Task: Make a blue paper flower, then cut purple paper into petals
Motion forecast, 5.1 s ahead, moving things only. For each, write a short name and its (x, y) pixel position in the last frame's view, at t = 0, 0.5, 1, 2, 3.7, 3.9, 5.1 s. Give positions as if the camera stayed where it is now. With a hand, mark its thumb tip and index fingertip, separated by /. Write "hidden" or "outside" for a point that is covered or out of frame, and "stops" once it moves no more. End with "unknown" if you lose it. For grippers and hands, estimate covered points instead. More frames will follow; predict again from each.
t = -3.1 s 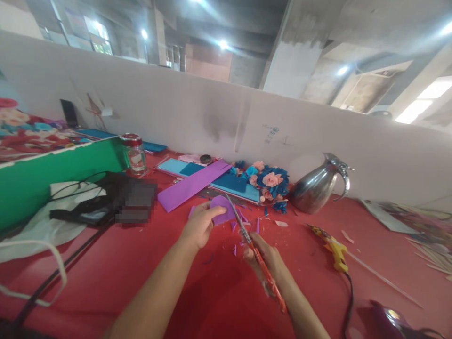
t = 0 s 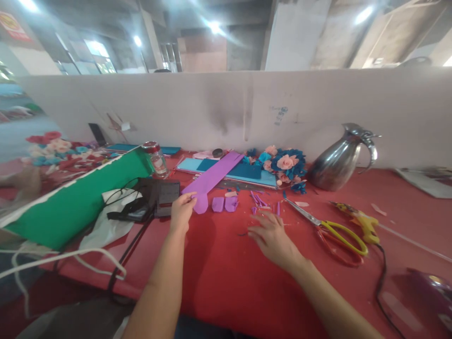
scissors with red and yellow handles: (321, 225) (321, 225) (310, 214) (274, 212) (267, 220) stops
purple paper petal stack: (201, 203) (262, 208) (254, 205) (241, 197) (242, 198) (242, 198) (234, 192)
left hand: (198, 198)/(196, 192) (259, 200)/(257, 197) (257, 204)/(255, 200) (243, 194)/(240, 190) (244, 194)/(239, 190) (244, 194)/(240, 190) (235, 191)/(232, 189)
right hand: (252, 233)/(246, 232) (262, 212)/(259, 212) (304, 218)/(299, 210) (271, 217)/(265, 210) (266, 227)/(261, 220) (266, 228)/(262, 220) (263, 229)/(262, 226)

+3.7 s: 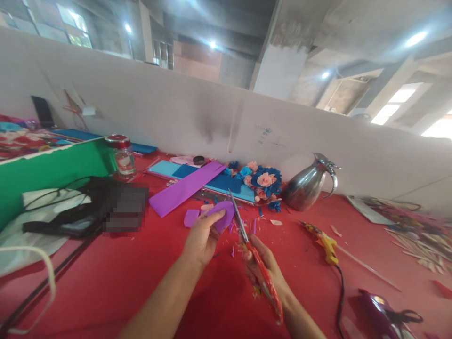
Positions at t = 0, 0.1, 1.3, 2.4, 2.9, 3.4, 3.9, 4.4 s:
scissors with red and yellow handles: (246, 243) (247, 243) (250, 243) (250, 245) (250, 246) (251, 248) (255, 246) (256, 248)
purple paper petal stack: (222, 216) (223, 216) (214, 208) (221, 214) (222, 215) (220, 215) (218, 213) (222, 219)
left hand: (225, 211)/(221, 207) (225, 211)/(221, 207) (215, 207)/(212, 204) (226, 212)/(224, 211) (227, 210)/(225, 209) (226, 210)/(224, 209) (224, 210)/(221, 209) (230, 218)/(226, 214)

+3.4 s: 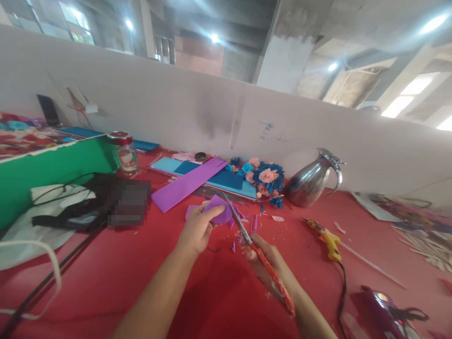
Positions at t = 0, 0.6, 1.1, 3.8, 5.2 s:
right hand: (246, 250)/(241, 251) (248, 245)/(247, 250) (255, 257)/(245, 244) (252, 249)/(245, 250) (248, 246)/(245, 252)

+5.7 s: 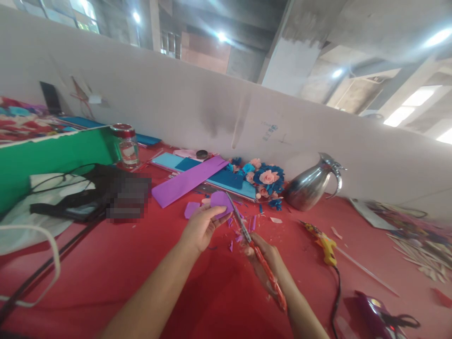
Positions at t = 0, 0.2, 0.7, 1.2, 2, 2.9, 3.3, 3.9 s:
scissors with red and yellow handles: (250, 241) (251, 240) (256, 237) (255, 236) (260, 233) (258, 232) (257, 234) (256, 236)
purple paper petal stack: (222, 204) (221, 204) (223, 207) (223, 210) (225, 209) (234, 223) (228, 219) (228, 220)
left hand: (227, 207)/(221, 205) (227, 207)/(220, 206) (229, 212)/(227, 207) (230, 216)/(228, 208) (229, 213)/(226, 207) (241, 217)/(239, 213) (235, 214)/(232, 212) (236, 214)/(232, 211)
right hand: (242, 246)/(244, 250) (245, 244)/(244, 249) (246, 250)/(250, 231) (247, 246)/(249, 229) (250, 244)/(255, 227) (248, 247)/(253, 228) (248, 245)/(251, 230) (247, 244)/(250, 232)

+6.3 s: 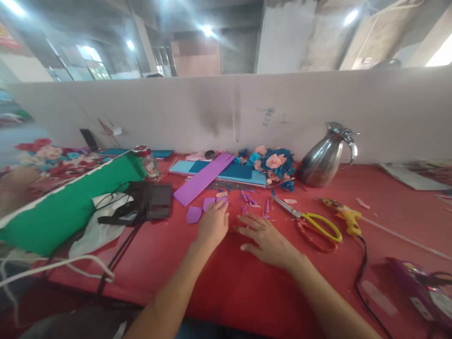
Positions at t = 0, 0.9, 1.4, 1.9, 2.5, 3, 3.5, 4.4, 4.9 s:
bunch of purple paper scraps: (250, 202) (265, 214) (263, 212) (264, 215) (272, 218) (260, 225) (240, 235) hidden hidden
left hand: (225, 214)/(231, 204) (253, 202)/(257, 200) (240, 195)/(245, 198) (251, 209)/(266, 206) (267, 223)/(271, 213) (242, 229)/(253, 228) (223, 226)/(231, 220) (181, 281)/(207, 267) unknown
right hand: (245, 244)/(237, 228) (279, 215)/(271, 207) (271, 214)/(269, 213) (267, 218)/(262, 219) (278, 214)/(270, 212) (277, 212)/(270, 210) (244, 222)/(241, 223) (275, 211)/(268, 212) (251, 231)/(252, 229)

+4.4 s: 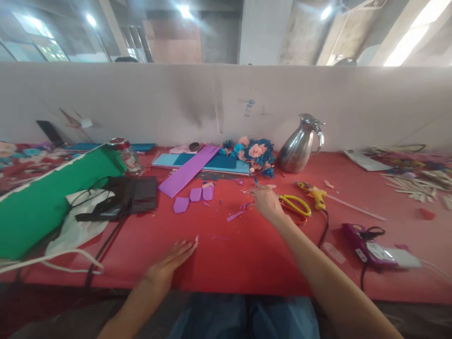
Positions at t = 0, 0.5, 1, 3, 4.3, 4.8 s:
scissors with red and yellow handles: (282, 199) (282, 199) (282, 199) (259, 186) (241, 203) (240, 201)
long purple paper strip: (189, 170) (189, 170) (189, 170) (190, 167) (177, 158) (160, 155)
right hand: (256, 196)/(250, 197) (236, 215)/(236, 213) (119, 319)/(118, 304) (255, 196)/(263, 202) (250, 201)/(240, 215) (249, 197)/(240, 216)

